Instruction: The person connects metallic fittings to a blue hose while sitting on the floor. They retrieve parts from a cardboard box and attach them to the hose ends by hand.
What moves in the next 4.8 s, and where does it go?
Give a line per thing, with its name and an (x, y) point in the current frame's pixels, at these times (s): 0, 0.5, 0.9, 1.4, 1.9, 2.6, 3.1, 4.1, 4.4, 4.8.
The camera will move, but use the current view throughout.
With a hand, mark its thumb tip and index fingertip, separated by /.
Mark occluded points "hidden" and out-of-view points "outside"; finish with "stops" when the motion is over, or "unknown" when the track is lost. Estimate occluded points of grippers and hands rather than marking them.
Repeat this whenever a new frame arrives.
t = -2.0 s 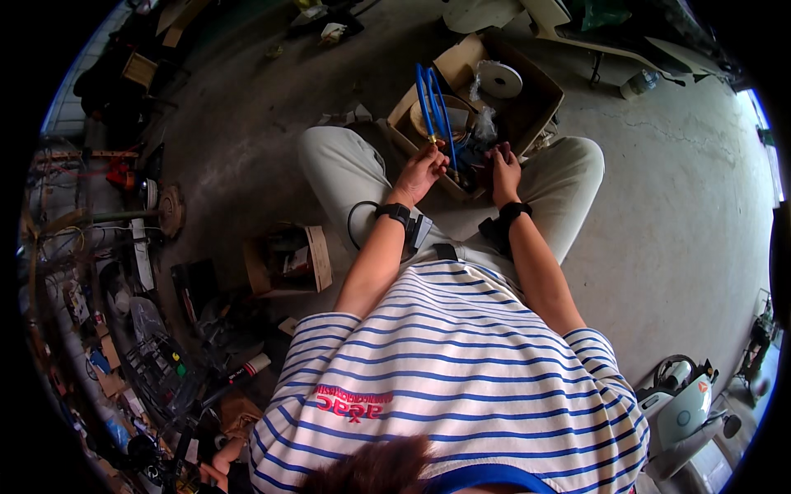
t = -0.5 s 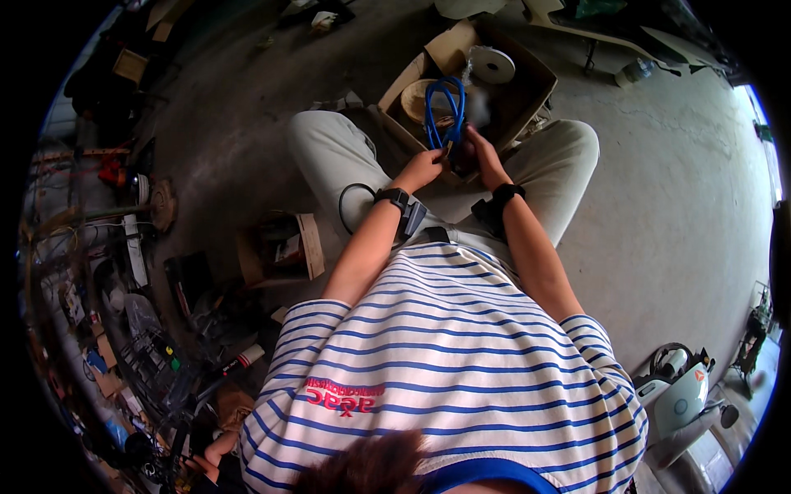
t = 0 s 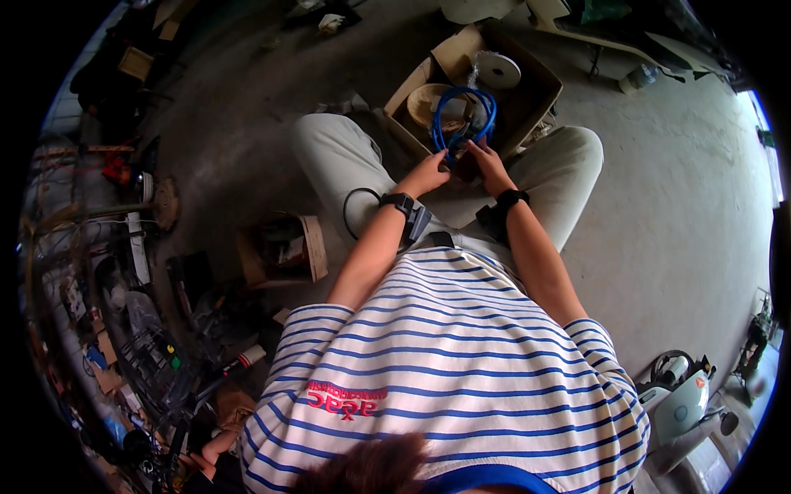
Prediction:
maroon cloth rag: (465, 164) (455, 171) (451, 149) (448, 158) (448, 154) (450, 160) (436, 147) (426, 143) (446, 187) (447, 182)
left hand: (449, 171)/(449, 156) (446, 178)/(448, 166) (439, 160)/(434, 157) (452, 157)/(449, 147) (457, 166)/(451, 149) (440, 146)/(448, 153) (433, 143)/(436, 136) (414, 136)/(421, 134) (454, 156)/(458, 170) (451, 165)/(450, 163)
right hand: (470, 142)/(464, 146) (461, 144)/(457, 147) (477, 139)/(472, 139) (458, 152)/(460, 148) (469, 139)/(470, 144) (463, 147)/(465, 143) (453, 157)/(455, 154) (462, 146)/(461, 143) (464, 146)/(463, 144) (456, 152)/(456, 153)

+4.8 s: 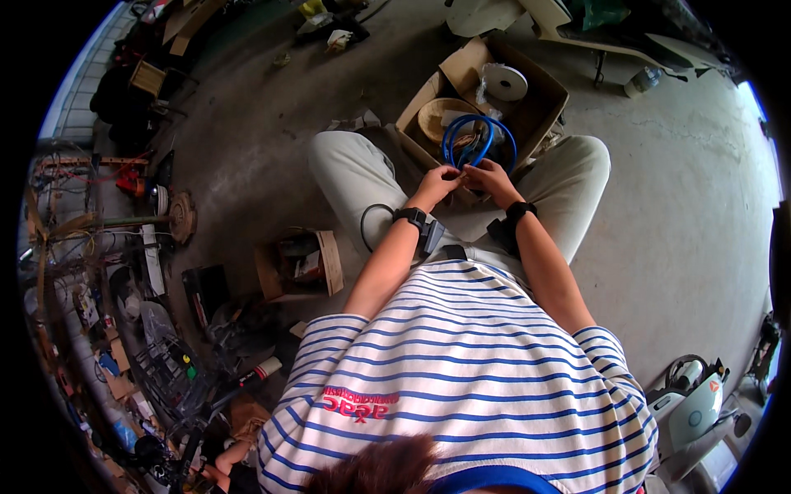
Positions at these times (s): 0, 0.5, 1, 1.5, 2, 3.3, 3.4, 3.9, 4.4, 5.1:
blue hose with brass fittings: (478, 143) (478, 144) (478, 143) (478, 142) (478, 142) (474, 140) (475, 139) (466, 144) (447, 159) (443, 142)
maroon cloth rag: (460, 195) (458, 196) (461, 198) (452, 195) (454, 193) (453, 188) (459, 192) (456, 205) (442, 156) (464, 169)
left hand: (463, 178)/(462, 177) (463, 179)/(464, 179) (460, 176)/(463, 179) (459, 174)/(463, 175) (459, 175)/(460, 161) (453, 165)/(456, 163) (462, 168)/(463, 168) (465, 189)/(467, 196) (414, 146)/(427, 149) (441, 147)/(454, 156)
right hand: (467, 166)/(468, 167) (481, 155)/(479, 157) (469, 172)/(472, 159) (476, 166)/(478, 157) (473, 165)/(476, 152) (473, 154)/(471, 150) (476, 157)/(473, 154) (478, 158)/(474, 160) (454, 187)/(460, 194) (469, 188)/(475, 167)

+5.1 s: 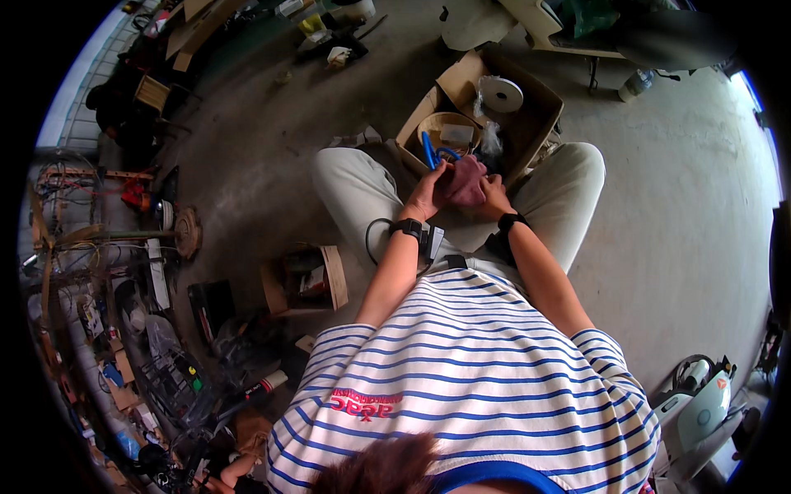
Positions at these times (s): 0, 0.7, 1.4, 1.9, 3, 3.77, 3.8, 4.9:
blue hose with brass fittings: (442, 156) (466, 169) (479, 181) (476, 187) (479, 180) (475, 191) (475, 190) (448, 187)
maroon cloth rag: (463, 182) (475, 192) (456, 177) (451, 210) (455, 216) (466, 219) (466, 218) (454, 218)
left hand: (441, 161)/(453, 168) (469, 197)/(469, 198) (432, 157)/(443, 156) (449, 176)/(455, 184) (460, 193)/(465, 194) (475, 234)/(476, 224) (474, 234)/(476, 222) (449, 185)/(453, 199)
right hand: (469, 200)/(474, 179) (485, 161)/(470, 162) (481, 175)/(475, 174) (487, 169)/(481, 171) (476, 164)/(477, 169) (485, 160)/(478, 160) (485, 160)/(479, 160) (450, 199)/(449, 199)

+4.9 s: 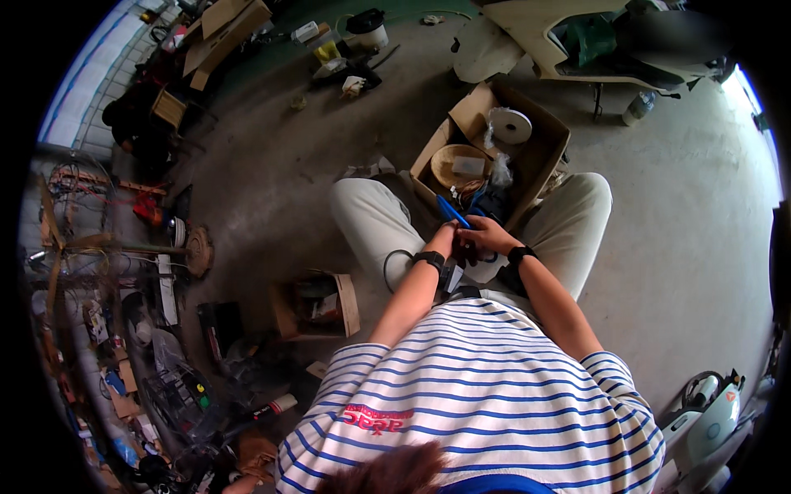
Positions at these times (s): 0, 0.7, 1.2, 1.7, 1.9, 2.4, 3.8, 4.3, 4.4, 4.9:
blue hose with brass fittings: (459, 220) (467, 217) (463, 226) (452, 225) (465, 220) (475, 209) (479, 206) (499, 184) (495, 178) (466, 209)
maroon cloth rag: (465, 249) (464, 241) (458, 236) (450, 229) (466, 228) (456, 239) (458, 246) (454, 252) (455, 251) (452, 243)
left hand: (459, 217)/(463, 231) (459, 210)/(467, 216) (451, 205)/(464, 206) (435, 199)/(440, 204) (453, 195)/(459, 198) (463, 205)/(465, 211) (475, 231)/(470, 223) (466, 228)/(465, 225) (464, 219)/(463, 220) (449, 217)/(435, 185)
right hand: (461, 232)/(460, 231) (472, 212)/(466, 207) (464, 221)/(459, 224) (481, 208)/(482, 212) (478, 241)/(481, 240) (496, 196)/(492, 189) (481, 197)/(476, 204) (493, 203)/(501, 196) (494, 203)/(501, 194) (480, 216)/(483, 203)

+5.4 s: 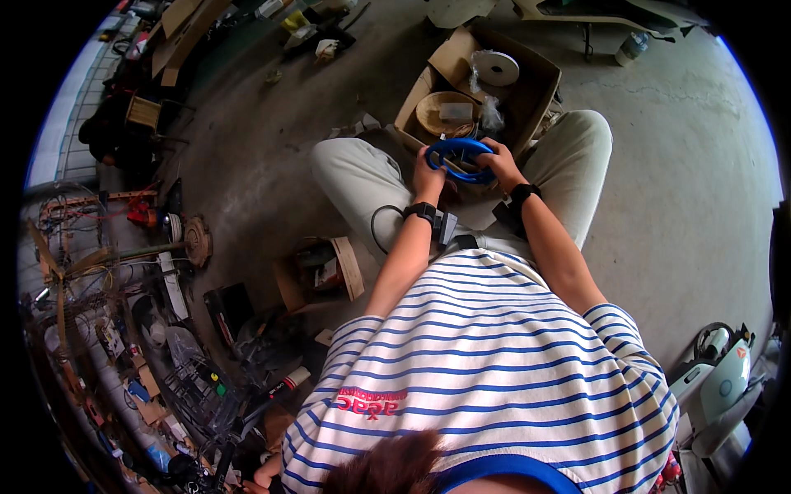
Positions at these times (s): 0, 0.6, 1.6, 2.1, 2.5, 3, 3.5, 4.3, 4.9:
blue hose with brass fittings: (462, 159) (463, 154) (479, 143) (457, 133) (452, 133) (470, 139) (473, 141) stops
left hand: (442, 167)/(429, 148) (452, 162)/(445, 168) (461, 155)/(467, 156) (447, 152)/(445, 147) (450, 156)/(450, 148) (466, 163)/(467, 154) (463, 162)/(462, 152) (455, 164)/(458, 155) (452, 162)/(453, 151)
right hand: (479, 160)/(475, 155) (484, 154)/(482, 149) (493, 136)/(506, 134) (495, 147)/(495, 137) (486, 148)/(483, 141) (488, 151)/(490, 134) (490, 156)/(491, 135) (499, 137)/(503, 134) (502, 135)/(497, 134)

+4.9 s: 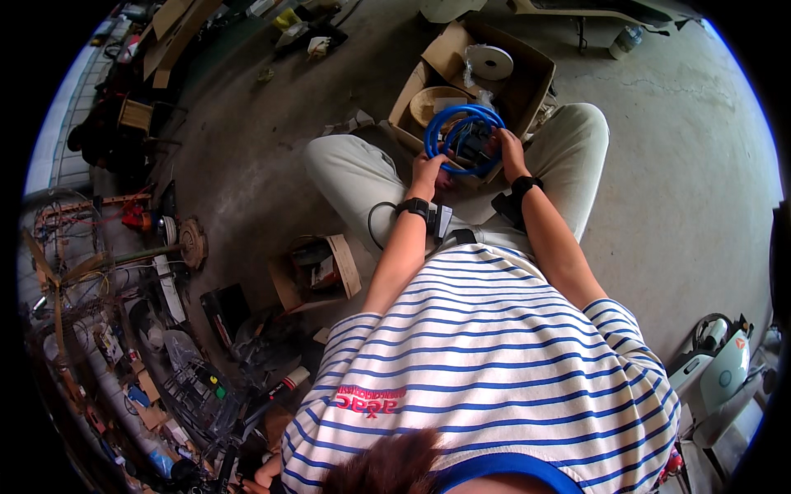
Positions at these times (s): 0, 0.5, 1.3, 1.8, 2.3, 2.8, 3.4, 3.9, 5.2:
blue hose with brass fittings: (465, 140) (460, 139) (472, 140) (477, 145) (467, 148) (459, 154) (479, 113) (423, 141) (427, 144)
left hand: (446, 157)/(447, 146) (439, 155)/(441, 148) (453, 151)/(450, 154) (454, 157)/(451, 159) (453, 155)/(446, 153) (441, 153)/(436, 144) (447, 144)/(451, 146) (434, 138)/(440, 133) (434, 137)/(437, 133)
right hand: (496, 129)/(491, 128) (506, 126)/(490, 130) (511, 124)/(513, 114) (523, 119)/(524, 106) (496, 126)/(493, 117) (470, 149)/(480, 139) (494, 124)/(496, 130) (455, 163)/(457, 145) (480, 130)/(469, 135)

